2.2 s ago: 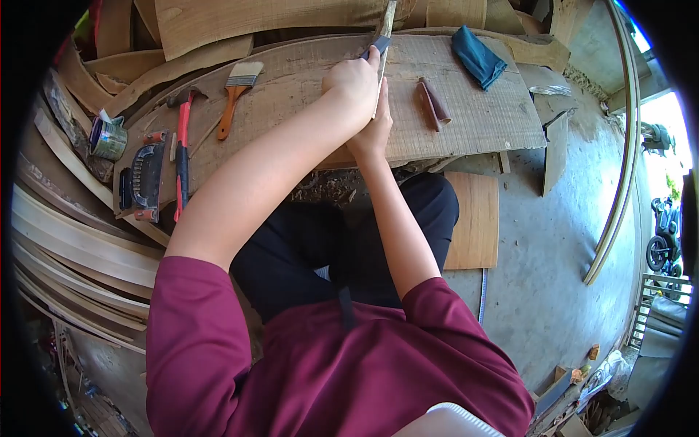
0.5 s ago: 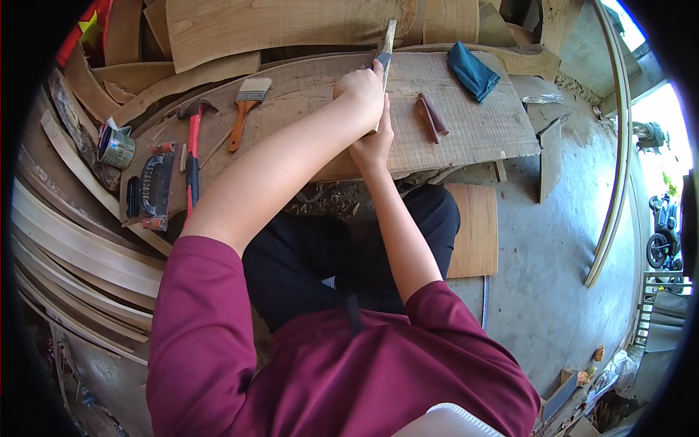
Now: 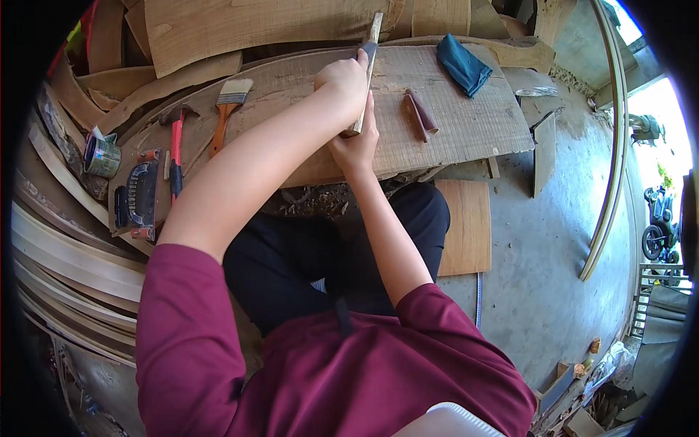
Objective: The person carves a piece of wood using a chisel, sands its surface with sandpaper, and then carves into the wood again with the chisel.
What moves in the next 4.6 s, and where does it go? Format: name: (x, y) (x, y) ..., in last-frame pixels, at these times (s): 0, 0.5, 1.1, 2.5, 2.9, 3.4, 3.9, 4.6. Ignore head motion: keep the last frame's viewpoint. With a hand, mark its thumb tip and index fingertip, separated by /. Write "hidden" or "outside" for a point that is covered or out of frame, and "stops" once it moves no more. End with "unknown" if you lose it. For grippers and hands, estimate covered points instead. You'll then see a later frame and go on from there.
rough piece of wood: (366, 79) (363, 82) (359, 87) (364, 138) (361, 144) (364, 155) (365, 159) (368, 172)
blue-handled chisel: (364, 57) (362, 49) (335, 61) (371, 153) (358, 133) (352, 118) (353, 109) (356, 95)
left hand: (356, 87)/(357, 52) (352, 66)/(359, 43) (326, 75)/(337, 48) (402, 237)/(388, 200) (390, 219)/(376, 179) (379, 196)/(367, 164) (383, 185)/(374, 153) (384, 155)/(372, 130)
right hand: (327, 122)/(371, 92) (331, 123)/(371, 93) (336, 139)/(373, 107) (362, 235)/(387, 217) (363, 234)/(394, 205) (365, 232)/(395, 204) stops

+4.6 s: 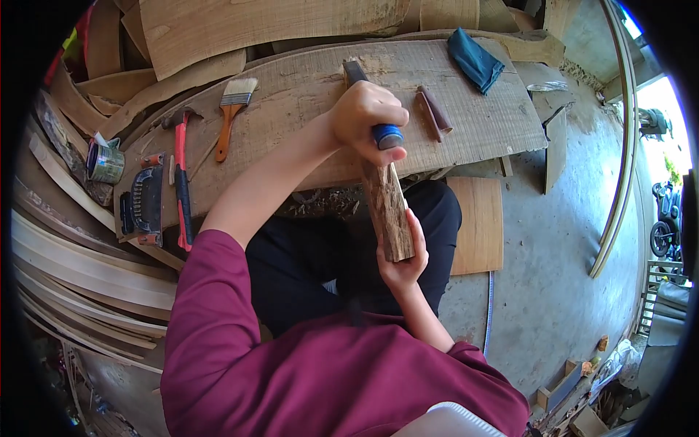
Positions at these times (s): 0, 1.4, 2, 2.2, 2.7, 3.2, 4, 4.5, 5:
rough piece of wood: (381, 175) (454, 189) (441, 100) (441, 127) (432, 115) (425, 114) (426, 106) (426, 108) (418, 104)
blue-handled chisel: (368, 96) (364, 122) (269, 77) (281, 82) (293, 72) (279, 65) (294, 79) (292, 83) (260, 81)
left hand: (400, 160)/(386, 133) (391, 149)/(380, 127) (210, 32)/(259, 53) (216, 34)/(264, 51) (290, 32)/(315, 63) (275, 31)/(304, 60) (285, 49)/(309, 77) (282, 56)/(307, 81) (251, 55)/(285, 79)
right hand: (383, 240)/(409, 209) (487, 235)/(519, 205) (483, 26)/outside (516, 92)/(508, 41) (520, 85)/(502, 28) (517, 87)/(494, 22) (511, 82)/(477, 7) (522, 88)/(482, 10) (513, 75)/outside

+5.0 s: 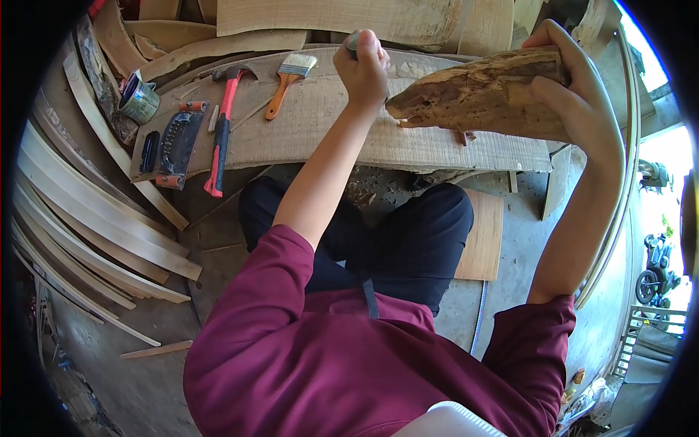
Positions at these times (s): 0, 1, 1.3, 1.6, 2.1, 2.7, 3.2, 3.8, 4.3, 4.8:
rough piece of wood: (481, 94) (482, 103) (476, 104) (474, 101) (474, 97) (475, 95) (471, 100) (429, 153) (400, 123) (402, 121)
blue-handled chisel: (358, 50) (358, 41) (363, 35) (367, 62) (362, 61) (379, 67) (365, 79) (336, 163) (323, 137) (310, 127)
left hand: (360, 28)/(376, 56) (362, 20)/(379, 49) (373, 15)/(386, 46) (379, 42)/(386, 69) (369, 41)/(381, 67) (375, 44)/(388, 69) (368, 64)/(378, 85) (323, 183)/(321, 174) (308, 159)/(305, 159) (312, 177)/(309, 162)
right hand: (541, 87)/(527, 41) (542, 90)/(543, 66) (536, 90)/(537, 63) (535, 88)/(535, 58) (546, 94)/(540, 57) (542, 101)/(518, 40) (542, 107)/(529, 51) (468, 210)/(475, 204) (409, 180)/(400, 184) (444, 169)/(446, 166)

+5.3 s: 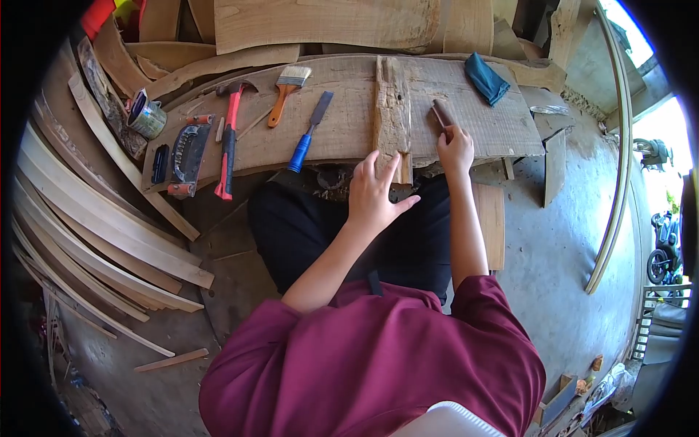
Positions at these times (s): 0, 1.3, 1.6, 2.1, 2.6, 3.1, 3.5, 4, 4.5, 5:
rough piece of wood: (392, 116) (398, 132) (403, 128) (400, 129) (405, 126) stops
folded brown sandpaper: (443, 117) (461, 143) (409, 119) (424, 99) (413, 107) (402, 114) (427, 99) (400, 118) (395, 117) (386, 110)
left hand: (412, 194)/(395, 157) (360, 160)/(348, 144) (373, 160)/(363, 136) (373, 158)/(362, 136) stops
right hand: (442, 133)/(447, 130) (453, 170)/(460, 158) (404, 145)/(392, 120) (409, 122)/(405, 108) (410, 125)/(401, 115) (395, 142)/(390, 134) (414, 121)/(405, 110) (395, 143)/(386, 134) stops

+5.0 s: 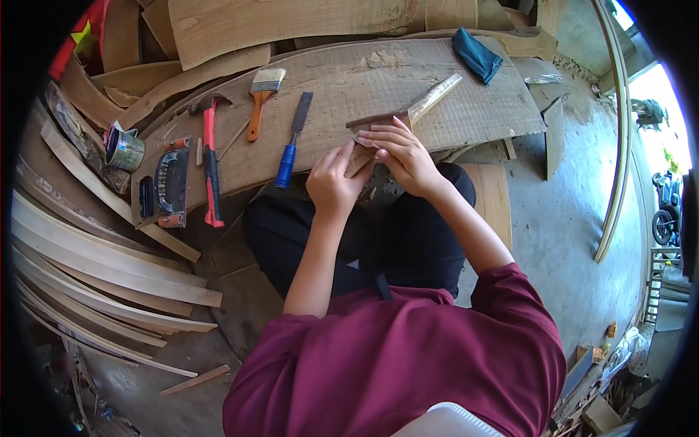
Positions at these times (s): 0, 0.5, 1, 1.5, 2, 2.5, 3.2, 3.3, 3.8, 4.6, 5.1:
folded brown sandpaper: (375, 122) (380, 121) (393, 109) (455, 74) (463, 71) (460, 73) (463, 69) (450, 76) (456, 74) (456, 78) (470, 78)
right hand: (386, 139)/(373, 133) (386, 136)/(375, 128) (395, 127)/(386, 119) (450, 86)/(442, 76) (459, 79)/(453, 69) (454, 86)/(446, 75) (455, 77)/(452, 67) (446, 89)/(440, 77) (450, 85)/(444, 75) (448, 87)/(444, 79) (460, 89)/(454, 79)

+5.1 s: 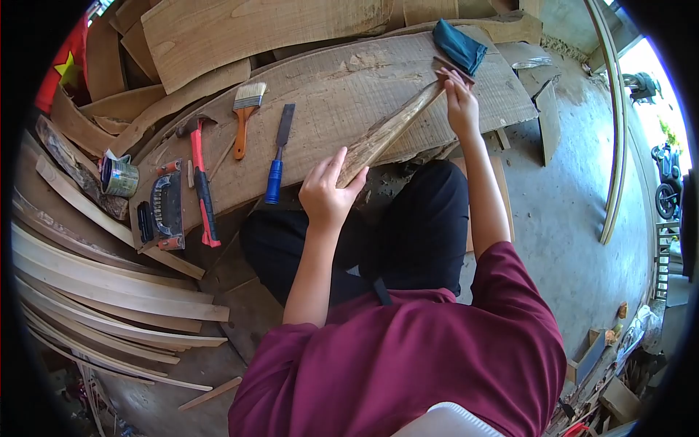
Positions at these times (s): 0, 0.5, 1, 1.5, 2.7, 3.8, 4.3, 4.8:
rough piece of wood: (393, 128) (392, 127) (399, 123) (400, 130) (390, 140) (374, 149) (375, 147) (363, 149)
folded brown sandpaper: (452, 71) (406, 104) (377, 131) (481, 98) (341, 241) (279, 162) (281, 165) (244, 150)
left hand: (361, 168)/(343, 150) (360, 168)/(343, 150) (360, 169)/(343, 149) (360, 165)/(342, 146) (352, 232)/(344, 234) (309, 164)/(306, 148) (313, 162)/(308, 145) (267, 150)/(255, 147)
right hand: (442, 84)/(436, 74) (401, 126)/(393, 113) (378, 156)/(366, 142) (485, 104)/(479, 103) (410, 179)/(426, 155) (386, 152)/(406, 133) (379, 151)/(400, 132) (375, 152)/(399, 131)

